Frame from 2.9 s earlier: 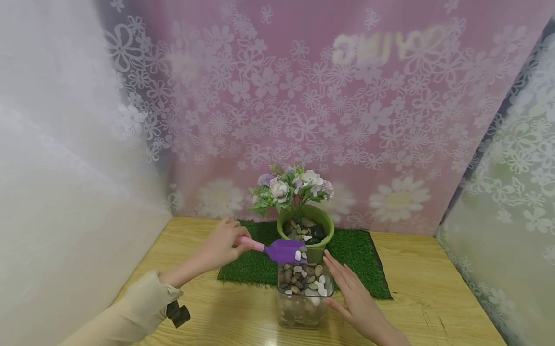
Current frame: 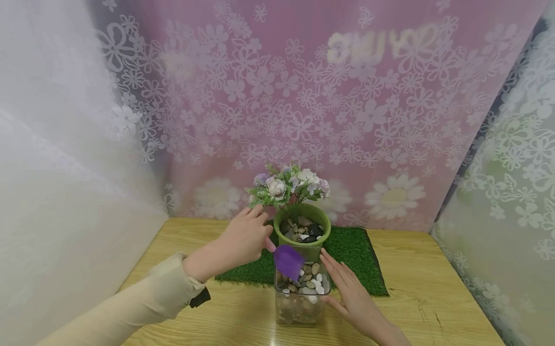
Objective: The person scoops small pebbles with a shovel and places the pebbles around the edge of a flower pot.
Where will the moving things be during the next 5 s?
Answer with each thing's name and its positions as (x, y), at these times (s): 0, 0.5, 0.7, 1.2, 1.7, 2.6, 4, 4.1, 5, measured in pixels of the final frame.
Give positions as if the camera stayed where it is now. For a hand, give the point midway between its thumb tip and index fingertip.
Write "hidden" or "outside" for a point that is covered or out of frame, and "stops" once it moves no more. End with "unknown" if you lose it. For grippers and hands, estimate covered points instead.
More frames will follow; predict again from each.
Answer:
purple shovel with pink handle: (284, 258) (298, 261) (298, 263) (294, 266) (295, 268) (292, 270) (282, 232) (285, 229) (298, 215)
left hand: (269, 240) (285, 243) (283, 243) (277, 248) (279, 251) (277, 260) (266, 229) (268, 226) (289, 215)

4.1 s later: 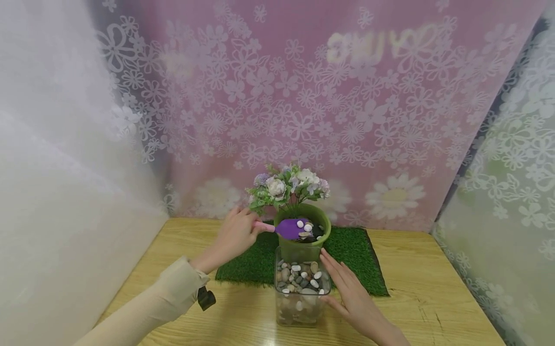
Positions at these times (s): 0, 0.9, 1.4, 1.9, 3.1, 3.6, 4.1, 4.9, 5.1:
purple shovel with pink handle: (284, 229) (298, 215) (297, 210) (283, 217) (283, 255) (285, 260) (289, 264) stops
left hand: (268, 226) (289, 215) (288, 204) (264, 215) (277, 237) (284, 242) (277, 243) stops

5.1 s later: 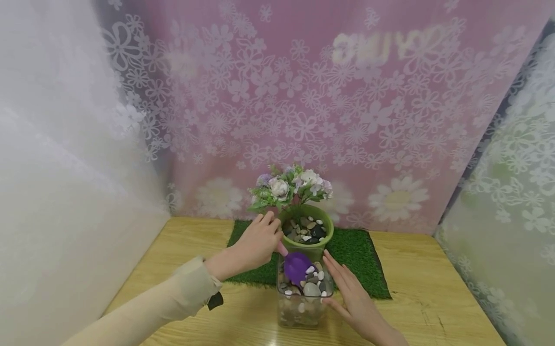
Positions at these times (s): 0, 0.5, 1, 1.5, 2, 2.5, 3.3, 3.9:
purple shovel with pink handle: (293, 263) (294, 270) (294, 264) (284, 256) (278, 248) (289, 225) (293, 215) (298, 217)
left hand: (280, 242) (282, 251) (280, 246) (266, 245) (262, 241) (273, 219) (284, 207) (284, 211)

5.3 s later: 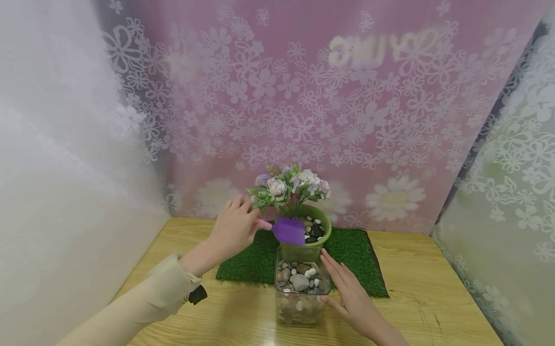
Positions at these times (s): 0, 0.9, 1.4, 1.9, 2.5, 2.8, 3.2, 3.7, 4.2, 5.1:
purple shovel with pink handle: (283, 230) (294, 269) (293, 268) (293, 264) (295, 273) (294, 275) (291, 271) (279, 259) (266, 232) (290, 219)
left hand: (265, 221) (286, 257) (285, 255) (278, 248) (283, 259) (282, 261) (276, 260) (262, 251) (252, 227) (277, 212)

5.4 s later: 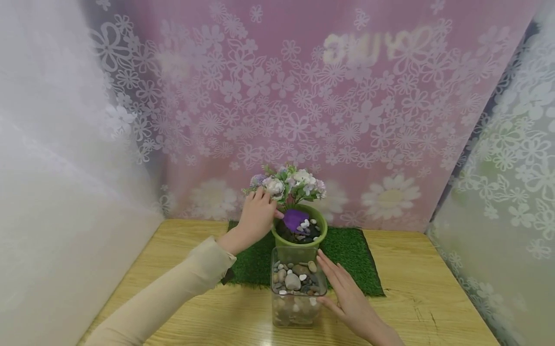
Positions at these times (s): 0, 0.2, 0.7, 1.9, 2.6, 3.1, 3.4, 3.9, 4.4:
purple shovel with pink handle: (291, 219) (294, 219) (281, 215) (279, 261) (289, 273) stops
left hand: (278, 211) (280, 211) (263, 210) (271, 240) (287, 251) (281, 257) (281, 260) (275, 255) (271, 256)

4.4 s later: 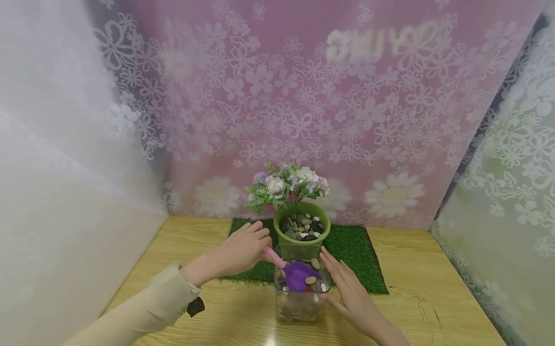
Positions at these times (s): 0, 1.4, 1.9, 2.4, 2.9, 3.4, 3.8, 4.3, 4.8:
purple shovel with pink handle: (291, 271) (263, 243) (257, 220) (262, 216) (262, 210) (260, 223) (263, 233) (281, 255) (294, 267)
left hand: (274, 254) (241, 234) (237, 217) (248, 207) (248, 201) (239, 215) (243, 222) (263, 240) (282, 246)

